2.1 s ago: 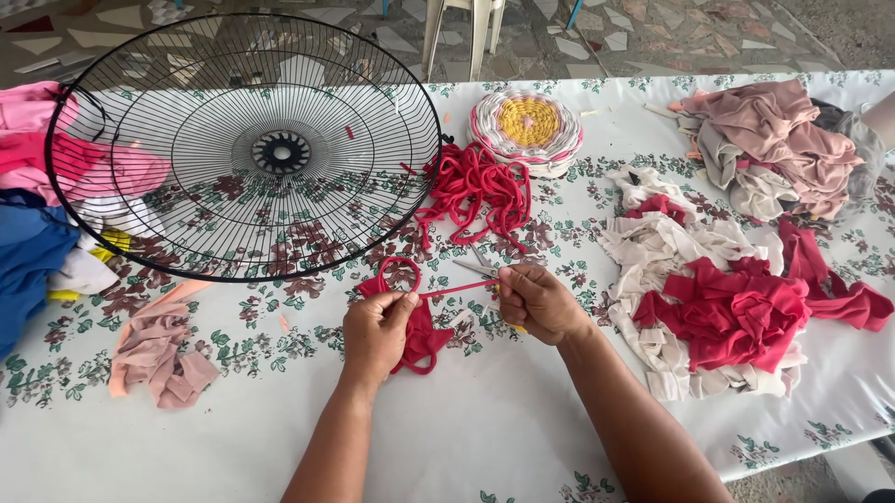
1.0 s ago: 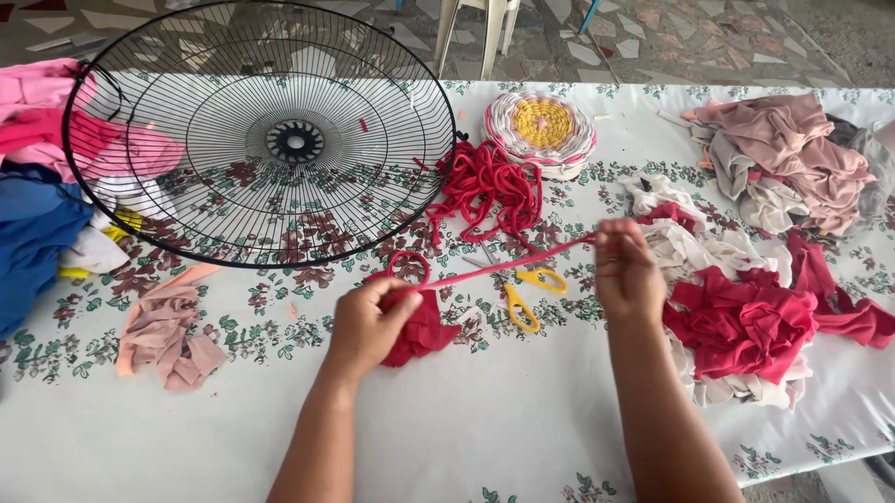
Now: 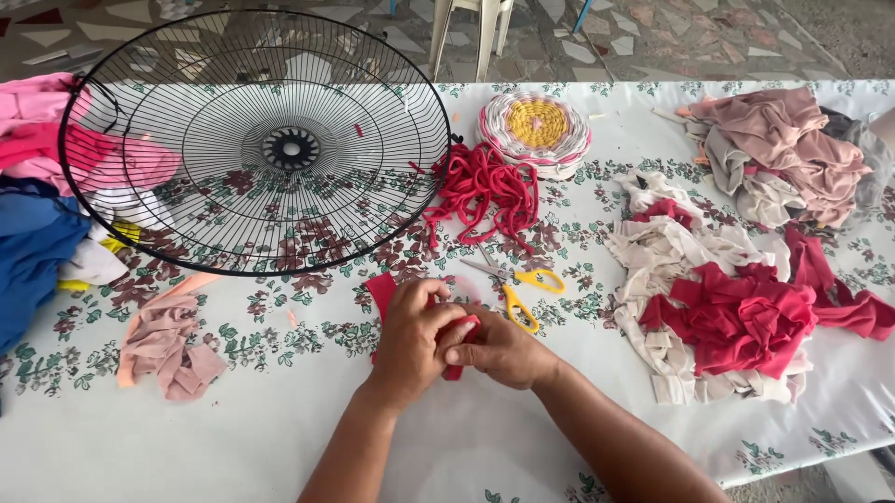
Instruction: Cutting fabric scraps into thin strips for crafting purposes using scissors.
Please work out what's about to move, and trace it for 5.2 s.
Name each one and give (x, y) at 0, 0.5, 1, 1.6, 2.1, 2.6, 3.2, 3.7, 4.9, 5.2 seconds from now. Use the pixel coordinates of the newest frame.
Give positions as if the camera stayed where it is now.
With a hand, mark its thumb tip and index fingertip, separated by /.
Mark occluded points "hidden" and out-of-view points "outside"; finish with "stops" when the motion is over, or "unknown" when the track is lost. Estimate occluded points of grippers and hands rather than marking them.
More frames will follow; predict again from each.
thin red fabric cord: (464, 321) (493, 222) (520, 243) stops
long red fabric strip: (382, 292) (396, 305) (435, 298) (426, 299) (452, 316) (432, 310) (468, 267) (593, 197) (473, 318) (432, 305)
wide red fabric scrap: (453, 369) (453, 369) (462, 317) (458, 333) (459, 351) (447, 348) (447, 348) (439, 338) (455, 347) (455, 347)
left hand: (474, 322)/(463, 317) (403, 327)/(382, 297) (418, 297)/(421, 293) (400, 285)/(399, 283) (453, 306)/(449, 297) (442, 311)/(440, 298) (408, 304)/(400, 291) (355, 301)/(359, 290) (481, 348)/(481, 312) (446, 316)/(446, 312)
right hand: (445, 360)/(434, 328) (509, 237)/(497, 217) (466, 294)/(456, 267) (483, 292)/(478, 290) (468, 303)/(464, 293) (493, 287)/(485, 274) (567, 241)/(536, 244) (624, 223)/(605, 209) (477, 337)/(481, 356) (510, 287)/(486, 284)

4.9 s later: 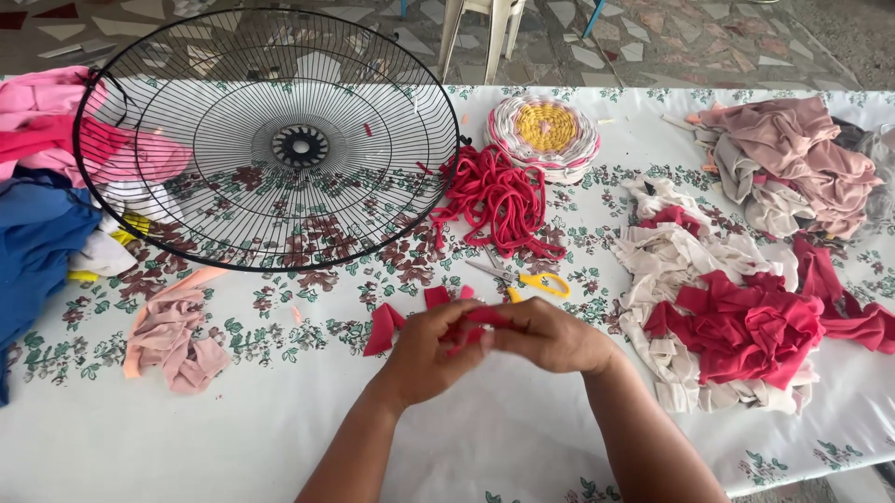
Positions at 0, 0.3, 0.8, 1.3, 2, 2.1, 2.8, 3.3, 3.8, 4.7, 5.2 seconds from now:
long red fabric strip: (478, 317) (437, 303) (451, 302) (469, 317) (466, 304) (465, 306) (466, 299) (473, 302) (473, 302) (469, 299) (449, 298)
left hand: (485, 347)/(486, 312) (450, 315)/(451, 311) (434, 296)/(434, 286) (465, 317)/(472, 303) (468, 315)/(468, 311) (463, 309)/(465, 305) (470, 314)/(459, 298) (478, 321)/(465, 298) (477, 317)/(464, 299) (462, 298)/(484, 322) (457, 308)/(454, 303)
right hand: (482, 336)/(485, 355) (515, 288)/(491, 284) (479, 304)/(478, 289) (473, 325)/(466, 283) (478, 313)/(480, 304) (481, 310)/(481, 302) (482, 303)/(481, 269) (485, 302)/(487, 263) (488, 301)/(488, 257) (482, 303)/(480, 270) (479, 320)/(465, 290)

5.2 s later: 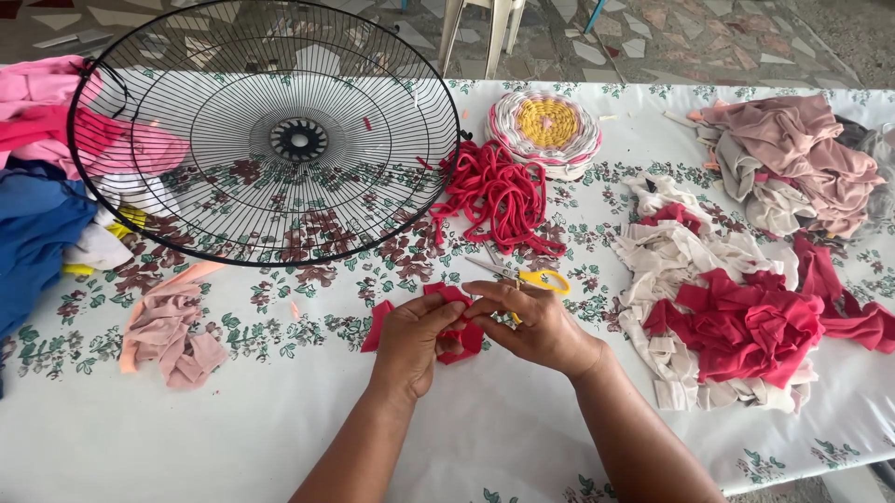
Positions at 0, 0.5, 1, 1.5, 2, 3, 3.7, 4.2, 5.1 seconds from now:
yellow-handled scissors: (520, 279) (520, 279) (520, 279) (518, 285) (523, 287) (488, 326) (476, 324) stops
long red fabric strip: (452, 296) (450, 293) (455, 294) (443, 289) (436, 285) (425, 275) stops
left hand: (459, 306)/(456, 301) (457, 313)/(455, 296) (463, 315)/(458, 298) (451, 308)/(443, 288) (443, 304)/(432, 278) (439, 296)/(420, 263) (438, 293)/(417, 261) stops
right hand: (482, 319)/(469, 289) (477, 317)/(466, 276) (477, 310)/(476, 254) (521, 319)/(522, 272) (536, 313)/(531, 281) (486, 353)/(476, 327) (487, 351)/(471, 321) (482, 353)/(469, 321) (478, 348)/(466, 322)

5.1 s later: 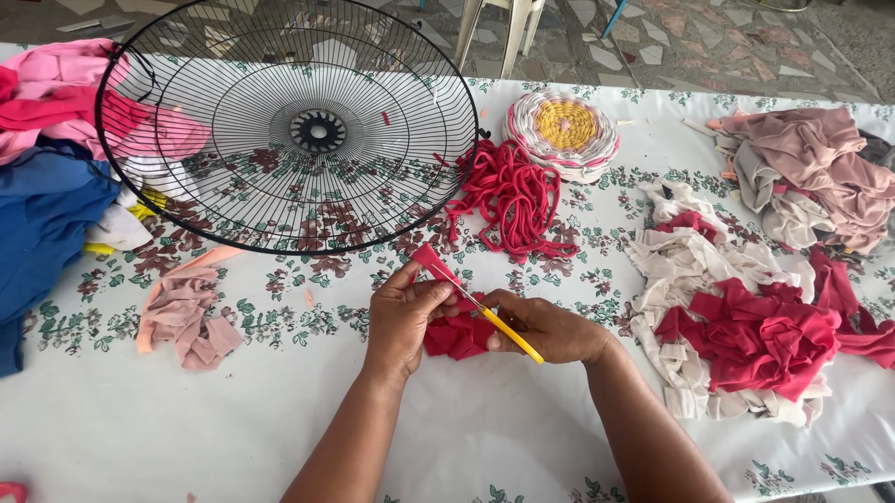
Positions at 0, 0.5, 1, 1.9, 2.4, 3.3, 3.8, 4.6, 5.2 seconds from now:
yellow-handled scissors: (492, 319) (490, 317) (522, 292) (538, 272) stops
long red fabric strip: (436, 265) (435, 265) (437, 267) (470, 299) (476, 295) (474, 294) (473, 297) (437, 249) (359, 240)
wide red fabric scrap: (457, 337) (457, 337) (457, 337) (457, 337) (457, 337) (457, 337) (457, 337) (457, 337) (464, 297)
left hand: (447, 289)/(428, 256) (446, 288)/(426, 255) (446, 287)/(430, 254) (488, 317)/(479, 293) (474, 302)/(476, 300) (479, 307)/(478, 301) (476, 308)/(479, 307) (348, 251)/(347, 241) (368, 251)/(370, 239)
right hand: (492, 344)/(480, 318) (493, 345)/(481, 320) (543, 320)/(533, 280) (493, 308)/(487, 304) (491, 303)/(483, 298) (490, 303)/(491, 279) (489, 306)/(488, 288) (510, 267)/(509, 259) (493, 299)/(486, 290)

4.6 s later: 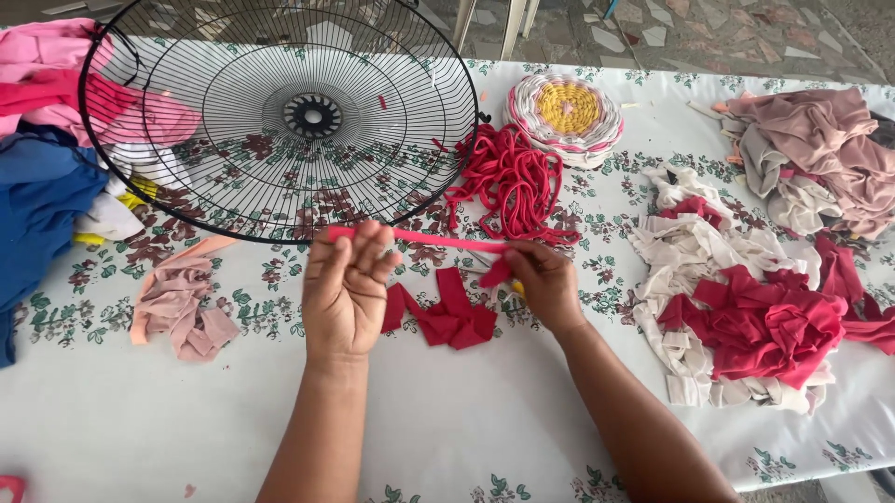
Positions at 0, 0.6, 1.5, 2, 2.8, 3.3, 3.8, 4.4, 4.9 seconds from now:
long red fabric strip: (434, 240) (352, 232) (438, 270) (425, 259) (458, 280) (454, 280) (458, 278) (469, 282) (470, 283)
wide red fabric scrap: (453, 319) (460, 295) (484, 307) (483, 293) (492, 336) (478, 340) (479, 341) (504, 339) (495, 338)
left hand: (341, 244)/(340, 233) (362, 243)/(363, 232) (439, 272)/(440, 272) (434, 267)/(424, 258) (463, 279)/(450, 277) (452, 274)/(448, 276) (452, 271)/(446, 276) (471, 288)/(463, 281) (481, 291)/(470, 285)
right hand: (510, 258)/(508, 250) (491, 291)/(485, 281) (485, 285)/(478, 281) (477, 286)/(480, 281) (476, 290)/(478, 279) (474, 290)/(466, 281) (468, 288)/(467, 278) (485, 282)/(484, 279) (490, 273)/(493, 279)

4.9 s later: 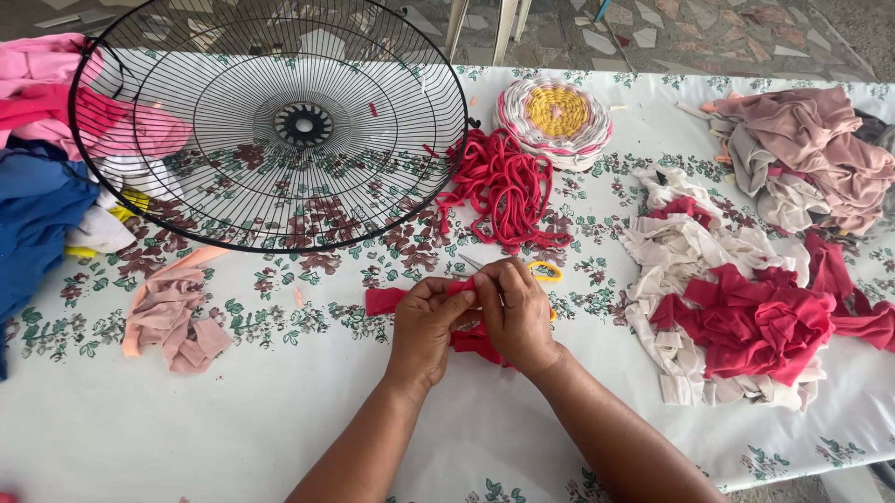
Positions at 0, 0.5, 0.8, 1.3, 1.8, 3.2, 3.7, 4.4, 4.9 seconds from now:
yellow-handled scissors: (534, 271) (534, 271) (534, 271) (534, 271) (534, 271) (534, 271) (515, 281) (506, 290) (515, 290)
long red fabric strip: (460, 286) (463, 290) (461, 286) (461, 281) (458, 281) (456, 290) (459, 287) (414, 270) (427, 269)
wide red fabric scrap: (475, 341) (477, 340) (481, 338) (487, 339) (482, 340) (491, 338) (500, 335) (480, 340) (465, 350)
left hand: (472, 293)/(461, 288) (479, 298)/(464, 290) (470, 295)/(457, 286) (470, 291)/(451, 285) (465, 294)/(449, 293) (471, 295)/(454, 290) (458, 286)/(444, 285) (381, 252)/(368, 255) (431, 276)/(418, 274)
right hand: (479, 276)/(482, 282) (485, 277)/(481, 287) (486, 274)/(475, 285) (476, 285)/(471, 287) (474, 282)/(465, 288) (481, 292)/(476, 276) (531, 304)/(525, 265) (516, 303)/(501, 271) (533, 307)/(523, 283)

